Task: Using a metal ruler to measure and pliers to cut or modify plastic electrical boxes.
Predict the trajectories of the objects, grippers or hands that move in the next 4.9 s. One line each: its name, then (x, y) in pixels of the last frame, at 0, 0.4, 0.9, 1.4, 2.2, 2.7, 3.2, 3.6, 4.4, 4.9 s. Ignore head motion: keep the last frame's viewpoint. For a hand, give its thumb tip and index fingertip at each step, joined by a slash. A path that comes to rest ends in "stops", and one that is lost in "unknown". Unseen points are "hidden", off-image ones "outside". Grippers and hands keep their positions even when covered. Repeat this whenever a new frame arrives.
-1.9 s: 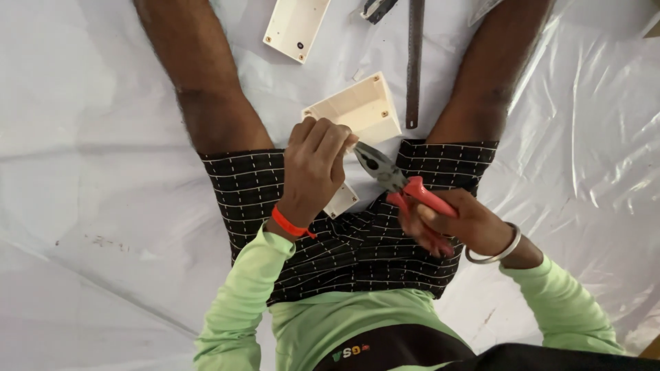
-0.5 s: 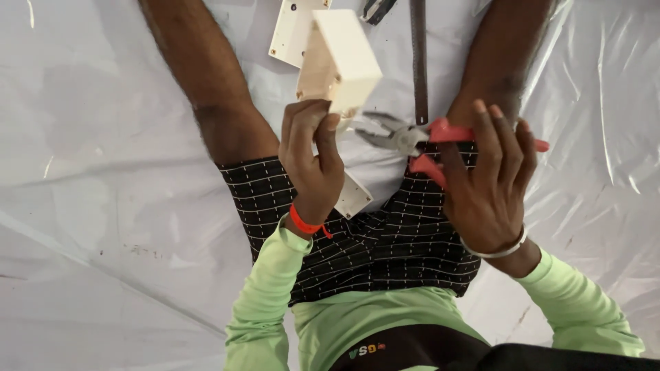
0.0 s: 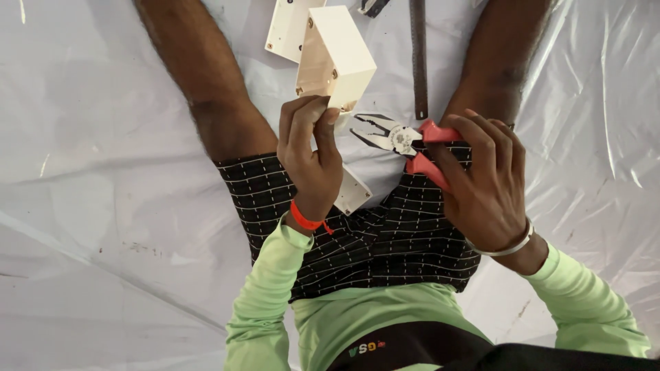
red-handled pliers: (415, 142) (410, 141) (407, 120) (454, 138) (416, 96) (399, 96) (367, 107) stops
long flat metal saw blade: (419, 52) (419, 52) (419, 52) (419, 52) (419, 52) (419, 52) outside outside (400, 42) (365, 99)
white plastic electrical box: (335, 60) (343, 65) (336, 77) (292, 57) outside outside outside outside hidden hidden
white plastic electrical box: hidden hidden hidden hidden outside outside outside (370, 15) (372, 89) (380, 116)
left hand: (333, 107)/(327, 104) (342, 112)/(334, 108) (334, 92)/(327, 109) (293, 66)/(308, 85) outside unknown
right hand: (439, 168)/(430, 138) (447, 174)/(430, 142) (451, 138)/(446, 126) (449, 154)/(471, 130) (425, 130)/(423, 101) (409, 133)/(416, 104) (418, 64)/(441, 47) (436, 67)/(443, 65) (395, 97)/(405, 63) (392, 154)/(389, 130)

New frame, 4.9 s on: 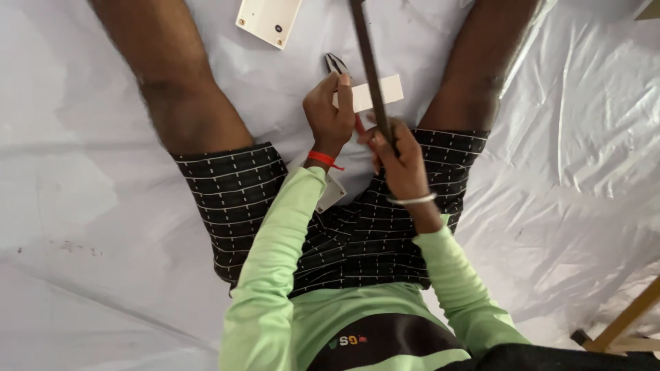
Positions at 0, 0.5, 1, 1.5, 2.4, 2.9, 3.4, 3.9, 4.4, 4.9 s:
long flat metal saw blade: (368, 64) (360, 63) (370, 60) (380, 97) (382, 77) (376, 94) (371, 111) (363, 107) (371, 88) (362, 90)
white plastic electrical box: (366, 95) (368, 94) (373, 89) (378, 107) (388, 107) (385, 108) (383, 102) (376, 107) (382, 112) (378, 112)
left hand: (347, 77)/(345, 90) (338, 79)/(341, 92) (344, 76)/(347, 86) (358, 81)/(359, 94) (364, 88)/(363, 99) (361, 88)/(363, 96) (358, 88)/(364, 88) (355, 93)/(363, 96) (355, 102)/(360, 106) (352, 102)/(358, 103)
right hand: (376, 136)/(374, 111) (364, 128)/(363, 125) (370, 146)/(373, 131) (379, 156)/(380, 147) (380, 159)/(384, 144) (378, 168)/(380, 146) (378, 171)/(382, 158) (375, 167)/(378, 154) (373, 175)/(374, 165) (371, 177)/(378, 153)

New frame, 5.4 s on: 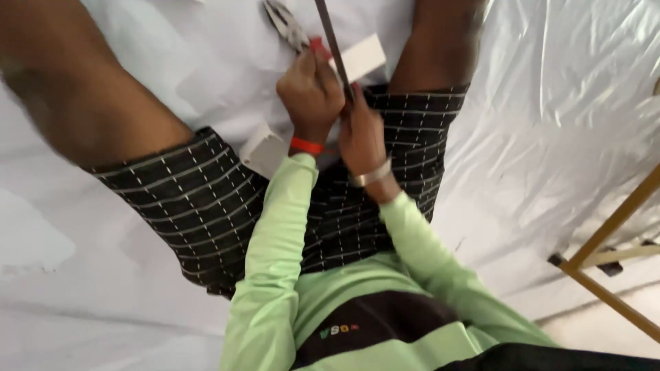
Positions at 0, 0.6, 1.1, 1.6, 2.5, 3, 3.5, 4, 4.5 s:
long flat metal saw blade: (332, 43) (388, 20) (333, 15) (338, 11) (350, 12) (334, 15) (340, 16) (346, 23) (342, 16)
white plastic electrical box: (351, 62) (334, 59) (329, 61) (332, 56) (325, 53) (327, 51) (330, 49) (341, 64) (335, 59)
left hand: (314, 52)/(319, 59) (310, 42)/(306, 66) (309, 40)/(303, 59) (318, 53)/(313, 58) (303, 39)/(296, 57) (303, 37)/(298, 56) (301, 34)/(299, 50) (309, 41)/(310, 43) (304, 49)/(310, 48)
right hand: (347, 131)/(348, 111) (365, 106)/(353, 104) (349, 99)/(340, 100) (348, 93)/(345, 91) (352, 90)/(347, 91) (345, 83)/(348, 80) (347, 87)/(349, 84) (354, 108)/(363, 91) (352, 114)/(359, 100)

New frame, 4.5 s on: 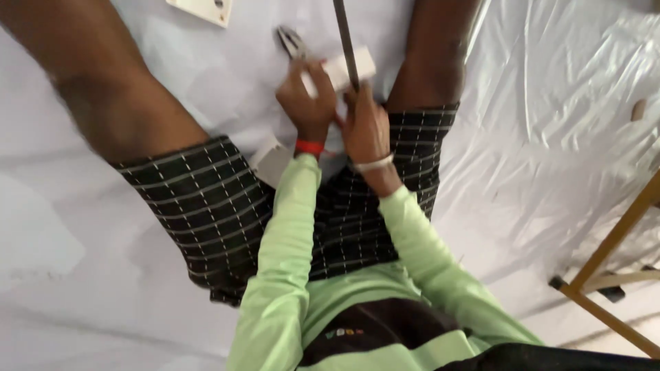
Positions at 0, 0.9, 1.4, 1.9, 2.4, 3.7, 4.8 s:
long flat metal saw blade: (344, 36) (340, 60) (340, 61) (333, 58) (335, 60) (342, 90) (333, 63)
white plastic electrical box: (338, 72) (334, 68) (330, 60) (328, 66) (326, 60) (331, 64) (330, 72)
left hand: (311, 63)/(316, 62) (309, 65)/(312, 65) (293, 47)/(298, 62) (298, 57)/(301, 70) (297, 49)/(302, 61) stops
right hand: (352, 122)/(359, 109) (352, 131)/(363, 106) (352, 127)/(359, 109) (352, 132)/(358, 109) (352, 137)/(357, 113) (351, 147)/(353, 129) (341, 138)/(345, 121)

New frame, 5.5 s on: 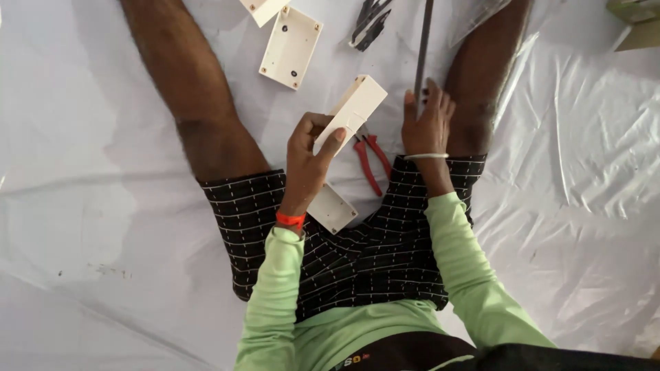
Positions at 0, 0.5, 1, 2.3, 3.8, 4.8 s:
red-handled pliers: (364, 142) (361, 145) (388, 131) (365, 153) (361, 138) (352, 136)
long flat metal saw blade: (424, 46) (381, 83) stops
white plastic electrical box: (349, 115) (318, 111) (322, 126) (335, 126) (336, 119) (337, 115)
left hand: (340, 129)/(338, 127) (327, 136)/(320, 125) (311, 131)/(299, 114) (321, 147)/(318, 120) (322, 139)/(317, 120) (323, 139)/(316, 119)
right hand: (414, 100)/(418, 93) (360, 179)/(377, 143) (412, 151)/(407, 129) (416, 139)/(413, 142) (380, 131)/(383, 129) (365, 123)/(368, 118)

